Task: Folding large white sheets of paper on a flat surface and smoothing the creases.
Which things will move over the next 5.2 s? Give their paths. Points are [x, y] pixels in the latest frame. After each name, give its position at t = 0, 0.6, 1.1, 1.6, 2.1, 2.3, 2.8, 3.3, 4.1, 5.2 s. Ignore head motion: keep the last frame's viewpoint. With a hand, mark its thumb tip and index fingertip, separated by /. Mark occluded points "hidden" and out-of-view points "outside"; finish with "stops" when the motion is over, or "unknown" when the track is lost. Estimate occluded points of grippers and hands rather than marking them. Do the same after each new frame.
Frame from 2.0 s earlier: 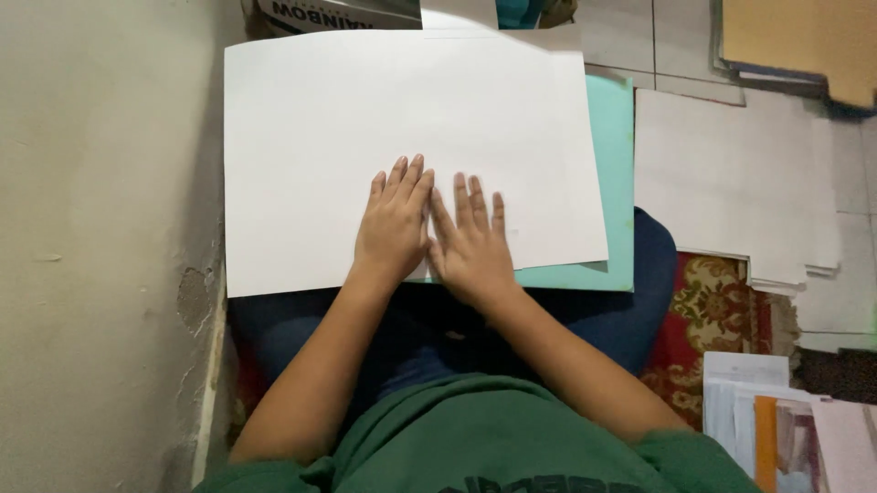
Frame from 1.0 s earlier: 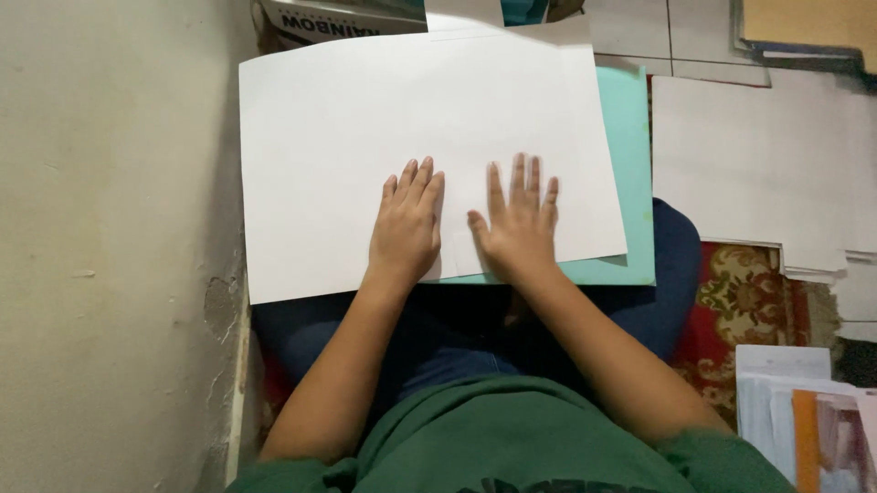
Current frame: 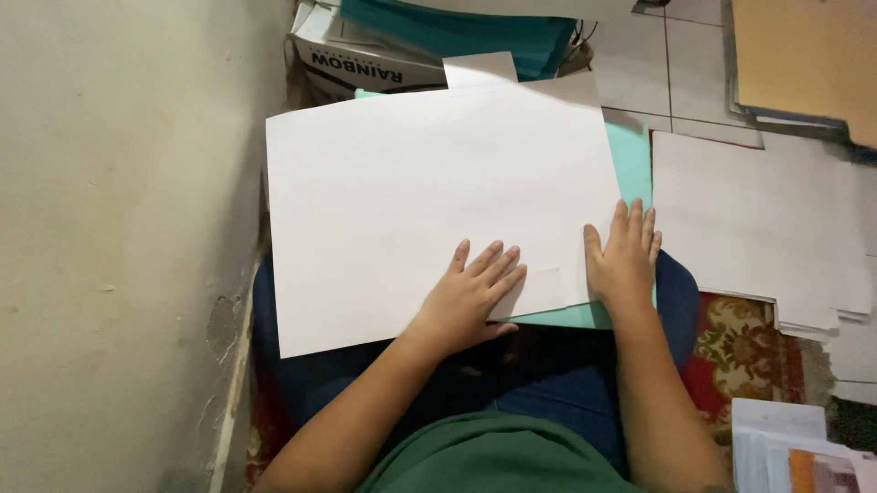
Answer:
white paper folder with printed cover: [449, 212] [417, 207] [355, 211] [338, 207] [337, 215] stops
left hand: [513, 331]/[525, 269] [460, 300]/[482, 302] [439, 331]/[444, 290] [468, 300]/[479, 278] [473, 307]/[486, 280] [470, 308]/[485, 280] [466, 321]/[484, 286] [469, 324]/[491, 297] [508, 306]/[492, 262] [495, 171]/[501, 141]
right hand: [586, 229]/[620, 206] [632, 251]/[631, 224] [522, 273]/[508, 214] [477, 257]/[484, 215] [488, 266]/[497, 221] [488, 246]/[497, 204] [490, 270]/[496, 226] [490, 251]/[497, 211] [492, 264]/[494, 218] [489, 257]/[497, 214]

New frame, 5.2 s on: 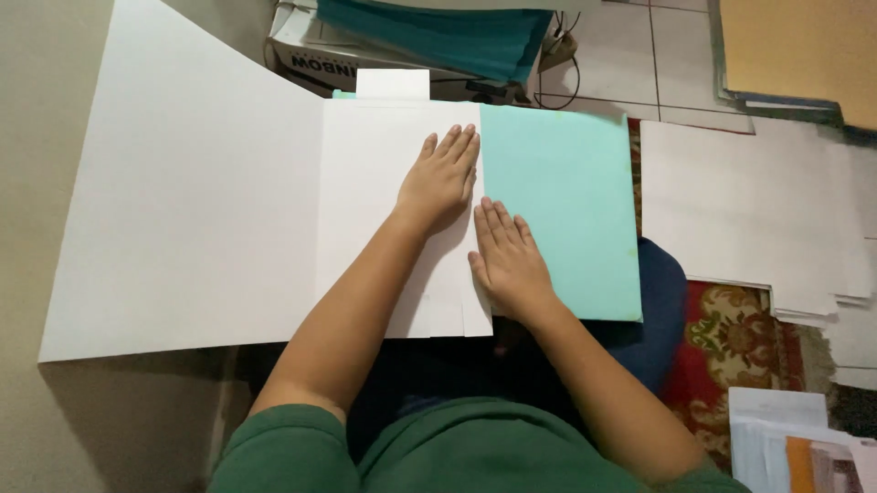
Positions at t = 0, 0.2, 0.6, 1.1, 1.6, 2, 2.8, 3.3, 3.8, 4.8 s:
left hand: [473, 168]/[478, 139] [460, 164]/[463, 133] [443, 164]/[446, 129] [454, 157]/[448, 127] [463, 163]/[464, 131] [482, 148]/[486, 120] [461, 157]/[459, 120] [459, 155]/[455, 115] [453, 156]/[453, 122] [460, 359]/[479, 299]
right hand: [471, 254]/[477, 211] [469, 203]/[474, 164] [471, 225]/[476, 184] [467, 149]/[469, 116] [479, 273]/[478, 229] [491, 306]/[485, 263] [487, 263]/[476, 221] [479, 157]/[468, 120] [485, 271]/[476, 228] [468, 151]/[469, 110]

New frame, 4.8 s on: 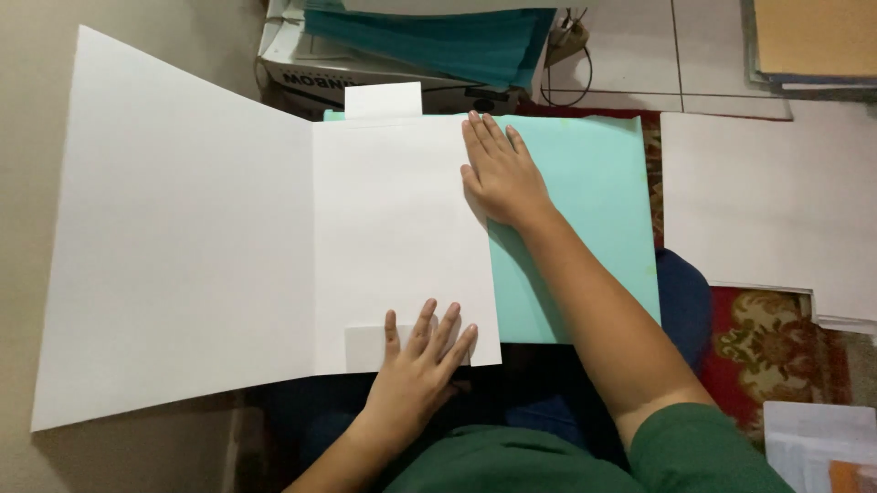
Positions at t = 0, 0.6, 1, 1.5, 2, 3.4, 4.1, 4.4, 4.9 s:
white paper folder with printed cover: [314, 246] [309, 265] [455, 313] [483, 230] [465, 233] [474, 234] [471, 240] [474, 237] [477, 236]
left hand: [461, 387]/[477, 328] [423, 376]/[443, 371] [366, 455]/[391, 458] [339, 202]/[337, 188] [410, 216]/[405, 191] [442, 196]/[419, 158] [447, 185]/[428, 148] [444, 186]/[414, 147] [449, 187]/[408, 149]
right hand: [465, 166]/[466, 121] [590, 239]/[562, 208] [644, 255]/[649, 227] [622, 220]/[627, 197] [471, 265]/[489, 219] [534, 240]/[556, 198] [451, 179]/[455, 133] [477, 176]/[506, 130] [563, 244]/[589, 190]

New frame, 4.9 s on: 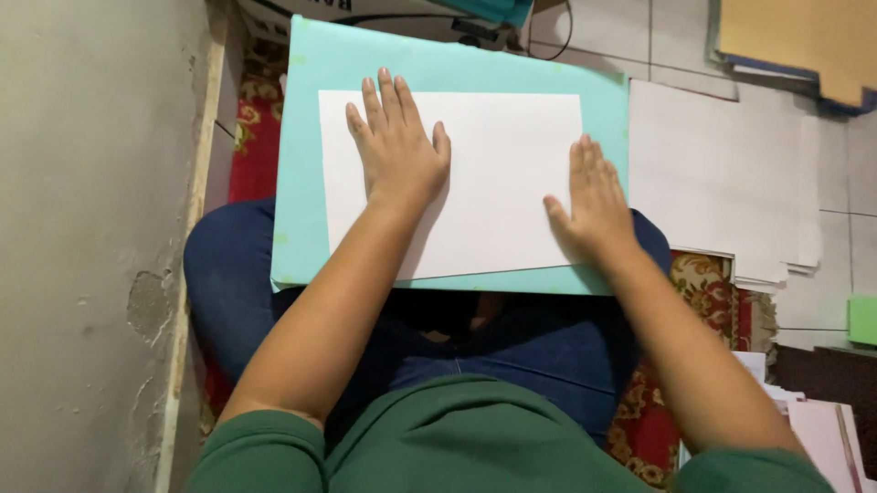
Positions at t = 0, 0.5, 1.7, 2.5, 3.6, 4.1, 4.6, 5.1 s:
white paper folder with printed cover: [463, 183] [460, 176] [466, 183] [467, 186] [450, 203] [458, 206] [492, 45] [453, 206]
left hand: [439, 125]/[395, 78] [441, 125]/[400, 76] [446, 129]/[414, 84] [381, 115]/[356, 67] [404, 131]/[394, 87] [414, 318]/[435, 256] [414, 288]/[438, 238] [324, 248]/[317, 226]
right hand: [549, 198]/[577, 143] [518, 90]/[553, 41] [501, 138]/[539, 93] [553, 178]/[583, 139] [504, 132]/[537, 90] [498, 269]/[526, 214] [554, 255]/[550, 216] [581, 242]/[588, 203]

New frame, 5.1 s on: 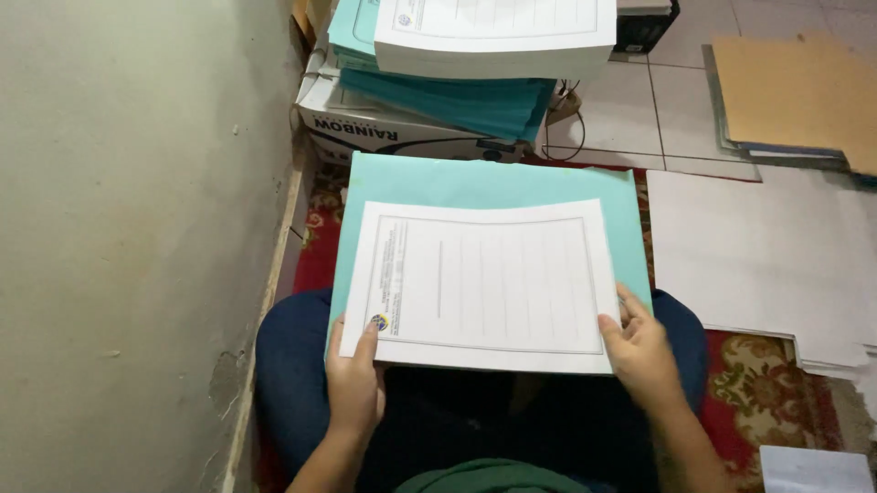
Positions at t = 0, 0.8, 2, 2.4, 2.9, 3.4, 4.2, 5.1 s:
white paper folder with printed cover: [480, 286] outside [501, 16] [501, 23] [489, 32] hidden hidden hidden
large white die-cut paper sheet: [756, 257] [756, 257] [756, 257] [756, 257] [756, 257] [756, 257] [800, 254] [729, 261]
left hand: [373, 324]/[368, 305] [428, 42]/[396, 16] [410, 43]/[376, 18] [410, 48]/[366, 20] [640, 174]/[645, 174] [691, 221]/[689, 221] [739, 220]/[724, 217] [717, 245]/[724, 238]
right hand: [603, 317]/[608, 281] [600, 26]/[613, 5] [594, 44]/[628, 19] [617, 52]/[660, 30] [694, 286]/[687, 283] [650, 280]/[668, 272] [790, 282]/[780, 280] [747, 301]/[753, 307]

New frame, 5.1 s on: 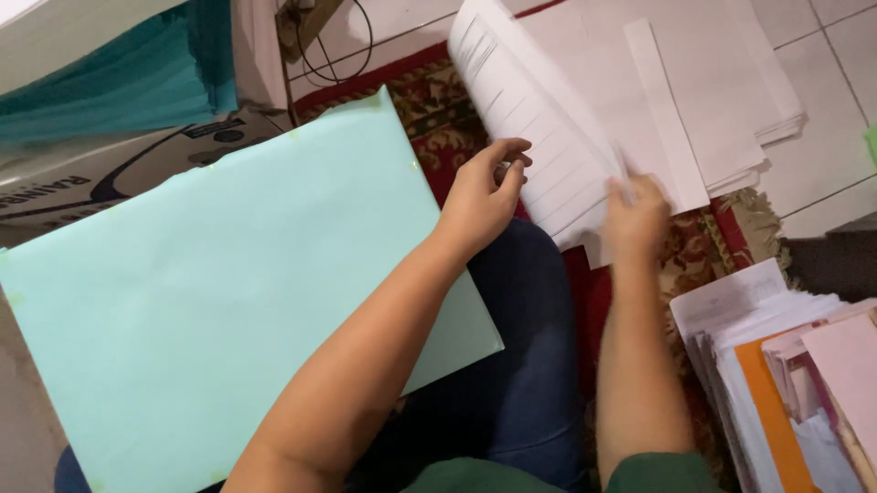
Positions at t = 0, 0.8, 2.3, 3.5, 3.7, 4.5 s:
large white die-cut paper sheet: [589, 123] [586, 135] [624, 114] [642, 122] stops
left hand: [515, 165]/[527, 145] [543, 181]/[502, 136] [529, 199]/[518, 184] [532, 194]/[521, 182] stops
right hand: [611, 179]/[619, 183] [599, 226]/[609, 218] [593, 202]/[620, 190] [540, 237]/[560, 204] [543, 236]/[560, 206] [559, 224]/[564, 214]

